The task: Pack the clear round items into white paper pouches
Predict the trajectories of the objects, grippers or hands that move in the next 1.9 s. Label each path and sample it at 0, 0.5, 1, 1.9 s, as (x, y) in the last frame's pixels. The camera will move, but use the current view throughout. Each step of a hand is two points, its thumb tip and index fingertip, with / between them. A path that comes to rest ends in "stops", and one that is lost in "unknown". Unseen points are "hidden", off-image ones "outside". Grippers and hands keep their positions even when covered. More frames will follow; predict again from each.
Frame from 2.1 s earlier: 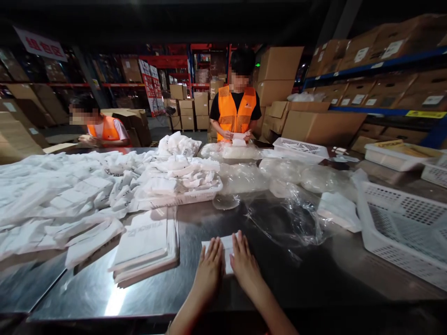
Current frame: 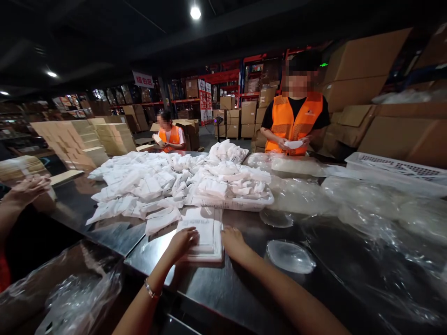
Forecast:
clear round plastic item: (291, 257) (291, 257) (291, 257) (273, 313)
white printed paper pouch: (197, 230) (196, 226) (232, 246) (242, 268)
left hand: (195, 239)/(198, 242) (190, 230)/(192, 232) (219, 259)/(225, 257) (237, 286)/(240, 291)
right hand: (224, 236)/(221, 237) (212, 238)/(211, 240) (252, 254)/(249, 239) (262, 321)/(260, 312)

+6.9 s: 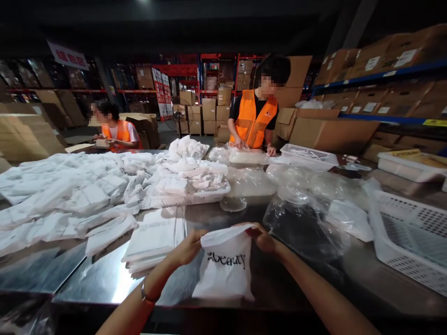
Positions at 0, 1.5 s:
white printed paper pouch: (225, 263) (226, 254)
left hand: (214, 240)/(210, 253) (204, 246)/(207, 255)

